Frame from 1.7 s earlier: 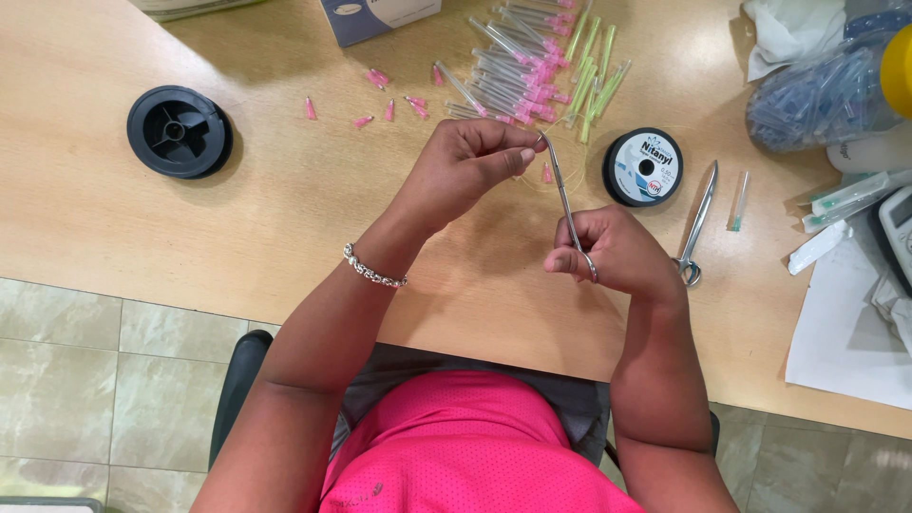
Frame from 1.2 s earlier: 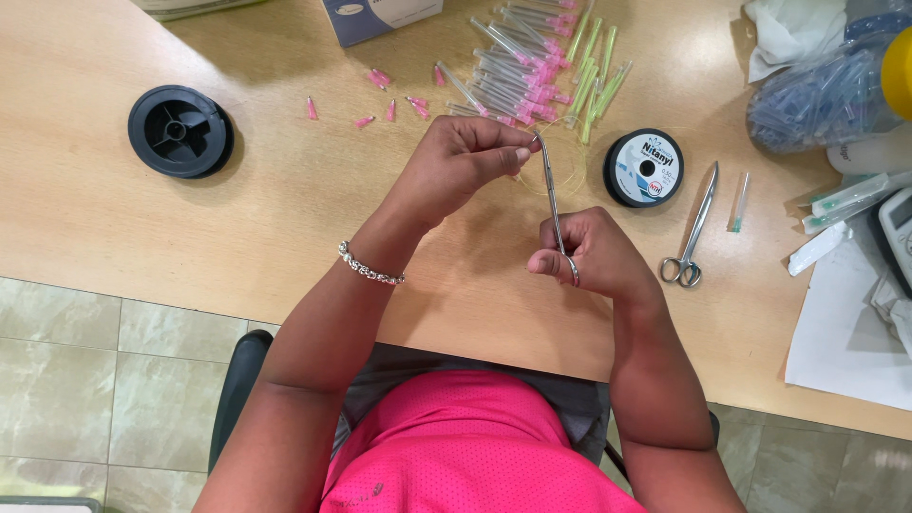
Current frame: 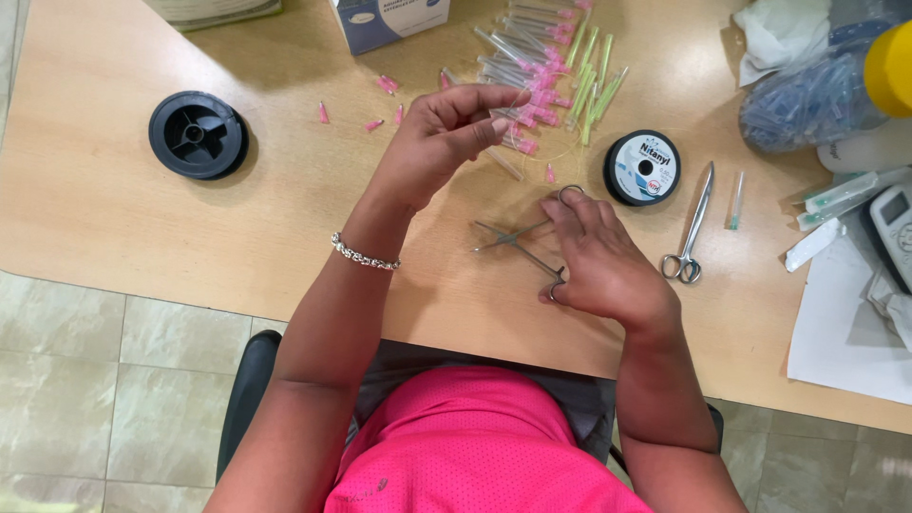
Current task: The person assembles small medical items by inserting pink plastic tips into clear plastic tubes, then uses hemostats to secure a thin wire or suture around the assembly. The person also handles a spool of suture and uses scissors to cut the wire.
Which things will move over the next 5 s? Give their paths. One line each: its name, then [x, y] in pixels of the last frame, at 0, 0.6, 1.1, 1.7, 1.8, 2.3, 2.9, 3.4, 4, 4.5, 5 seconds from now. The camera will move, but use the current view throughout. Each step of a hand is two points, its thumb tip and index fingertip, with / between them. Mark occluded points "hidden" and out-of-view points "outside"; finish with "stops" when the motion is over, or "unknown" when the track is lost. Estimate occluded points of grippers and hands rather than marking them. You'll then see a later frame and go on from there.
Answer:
needle with green suture thread: [510, 121] [545, 152] [561, 160] [564, 167] [565, 165] [566, 160] [560, 159] [557, 142] [559, 140] [557, 138] [548, 132]
left hand: [509, 127]/[523, 99] [537, 155]/[549, 145] [550, 176]/[559, 168] [550, 196]/[562, 168] [551, 190]/[563, 163] [551, 174]/[569, 138] [553, 175]/[569, 135] [548, 159]/[560, 116] [556, 163]/[568, 122] [550, 163]/[560, 125] [552, 150]/[555, 108]
right hand: [544, 302]/[546, 202] [549, 175]/[563, 144] [580, 143]/[581, 148] [570, 154]/[570, 152] [572, 154]/[569, 148] [576, 168]/[574, 167] [567, 180]/[562, 179] [565, 172]/[563, 172] [570, 171]/[566, 170] [577, 158]/[581, 159] [557, 168]/[556, 175]

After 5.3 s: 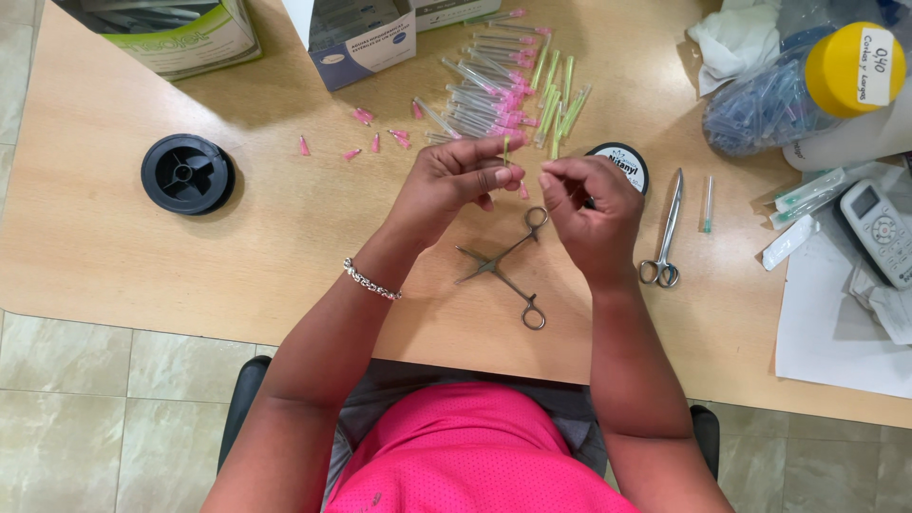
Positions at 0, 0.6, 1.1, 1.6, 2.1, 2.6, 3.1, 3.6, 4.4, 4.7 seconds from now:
needle with green suture thread: [507, 154] [526, 176] [535, 188] [513, 161] [519, 156] [527, 181] [516, 213] [516, 199] [519, 178] [505, 172]
left hand: [511, 173]/[515, 137] [520, 201]/[530, 170] [527, 218]/[540, 182] [513, 184]/[520, 149] [517, 182]/[521, 145] [517, 206]/[535, 178] [521, 232]/[518, 184] [514, 212]/[520, 170] [509, 189]/[512, 187] [492, 180]/[500, 169]
right hand: [547, 169]/[547, 167] [525, 181]/[527, 174] [555, 172]/[554, 174] [527, 185]/[532, 185] [517, 187]/[520, 191] [524, 184]/[539, 180] [510, 229]/[509, 200] [519, 192]/[521, 191] [515, 187]/[529, 168] [494, 224]/[538, 157]

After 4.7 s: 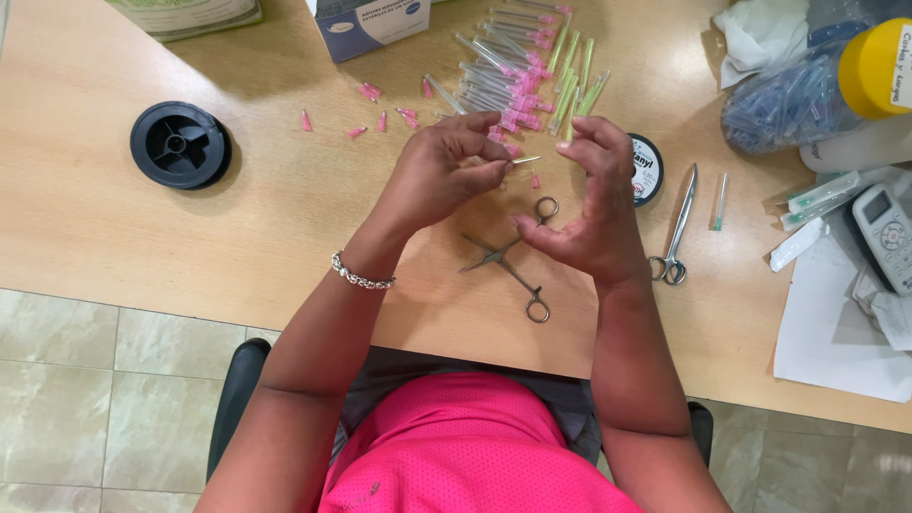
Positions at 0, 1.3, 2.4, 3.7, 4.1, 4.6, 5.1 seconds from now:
needle with green suture thread: [523, 161] [508, 190] [549, 165] [553, 165] [544, 175] [558, 172] [549, 186]
clear plastic needle tube: hidden hidden [501, 137] [532, 158] [525, 176] [532, 178] hidden
left hand: [508, 168]/[517, 157] [505, 195]/[505, 192] [501, 132]/[490, 112] [526, 155]/[506, 144] [533, 172]/[540, 154] [524, 191]/[545, 173] [538, 185]/[539, 189]
right hand: [509, 215]/[561, 147] [511, 191]/[510, 186] [565, 168]/[571, 164] [557, 171]/[565, 155] [548, 177]/[552, 159] [551, 198]/[569, 140] [551, 191]/[556, 165]

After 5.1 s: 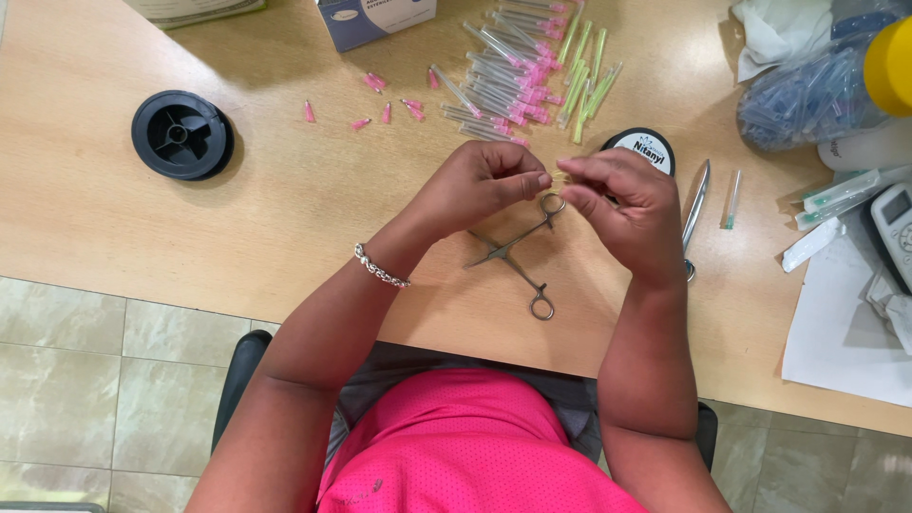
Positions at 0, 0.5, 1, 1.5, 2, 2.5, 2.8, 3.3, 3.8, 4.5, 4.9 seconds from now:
needle with green suture thread: [557, 181] [552, 193] [556, 200] [550, 202] [550, 201] [548, 201] [551, 192] [563, 176] [555, 177] [554, 159] [522, 131]
clear plastic needle tube: hidden hidden hidden hidden hidden hidden hidden [549, 179] [545, 180] [546, 162] [519, 137]
left hand: [545, 180]/[546, 183] [545, 186]/[546, 187] [553, 202]/[557, 195] [543, 198]/[544, 197] [545, 204]/[545, 199] [545, 204]/[546, 198] [548, 190]/[556, 185] [543, 187]/[557, 170] [548, 186]/[558, 167] [549, 175]/[552, 142] [521, 133]/[529, 111]
right hand: [558, 186]/[564, 159] [549, 208]/[553, 177] [540, 210]/[550, 190] [552, 215]/[557, 192] [548, 215]/[556, 192] [549, 206]/[556, 195] [551, 198]/[558, 186] [562, 188]/[574, 167] [557, 177]/[568, 169] [558, 160]/[566, 153] [502, 188]/[539, 171]

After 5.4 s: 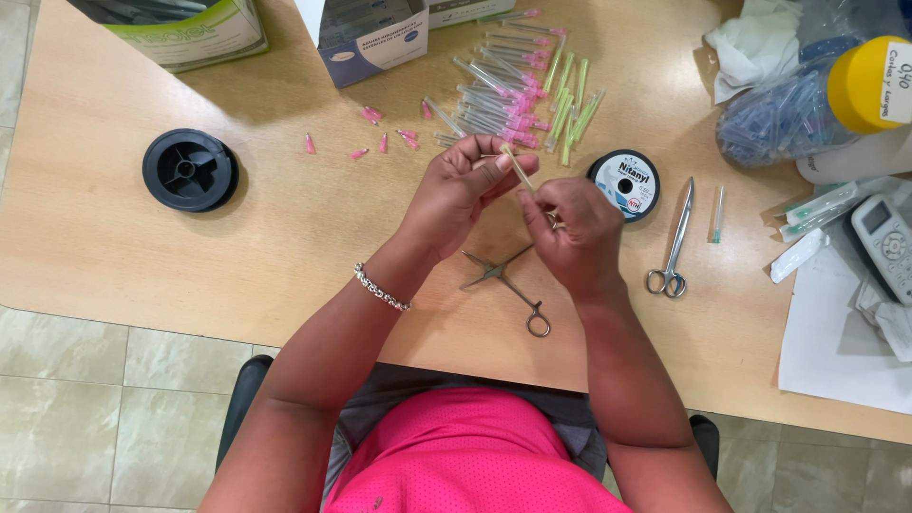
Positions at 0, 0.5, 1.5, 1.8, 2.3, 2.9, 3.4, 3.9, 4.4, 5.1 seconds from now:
needle with green suture thread: [519, 170] [603, 125] [608, 130] stops
clear plastic needle tube: [520, 172] [603, 125] [608, 130] stops
Nitanyl spool of green thread: [623, 185] [623, 185] [623, 185] [623, 185] [623, 185] [623, 185] [615, 186] [621, 195] [562, 191] [572, 201]
loose pink plastic needle hub: [531, 194] [531, 194] [531, 194] [531, 194] [531, 194] [512, 165] [481, 150] [447, 132] [409, 114] [409, 114]
capped needle with pink hub: [483, 163] [483, 163] [515, 191] [524, 198] [517, 213] [493, 201] [474, 191] [474, 191] hidden hidden
left hand: [509, 157]/[508, 147] [431, 98]/[431, 85] [515, 195]/[511, 193] [513, 206]/[506, 205] [511, 219]/[513, 220] [505, 207]/[503, 183] [415, 113]/[420, 118] [477, 143]/[477, 131] [544, 235]/[560, 174] [534, 221]/[522, 158]
right hand: [521, 192]/[537, 199] [618, 145]/[610, 143] [525, 187]/[528, 192] [514, 208]/[531, 214] [527, 208]/[539, 229] [532, 200]/[544, 191] [576, 181]/[606, 157] [600, 233]/[649, 138] [521, 238]/[620, 136] [544, 199]/[594, 204]

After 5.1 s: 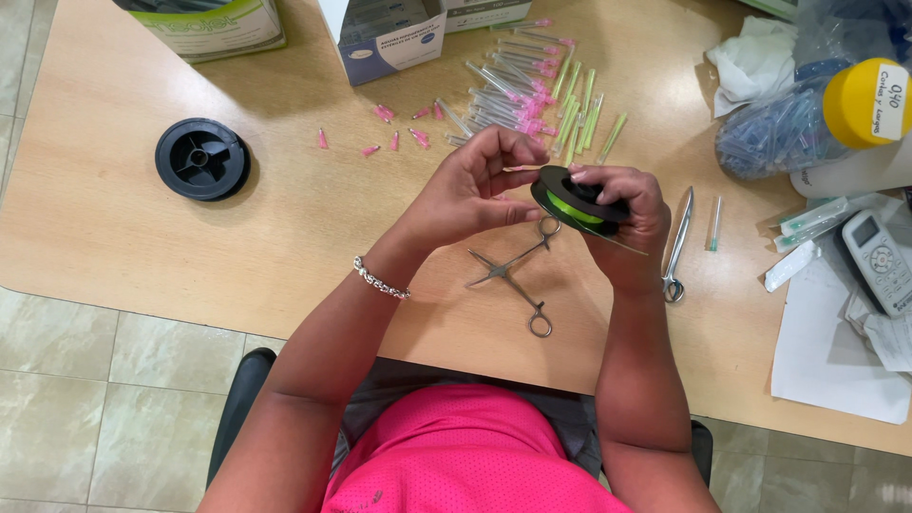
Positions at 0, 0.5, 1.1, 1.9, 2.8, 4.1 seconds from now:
Nitanyl spool of green thread: [580, 201] [577, 202] [576, 189] [550, 170] [539, 162] [589, 177]
left hand: [542, 219]/[532, 158] [542, 194]/[543, 188] [551, 202]/[557, 183] [553, 205]/[553, 128] [521, 182]/[536, 143] [557, 214]/[543, 130]
right hand: [552, 199]/[601, 204] [550, 193]/[594, 209] [557, 183]/[593, 180] [546, 198]/[576, 189] [566, 184]/[570, 187] [602, 180]/[625, 144]

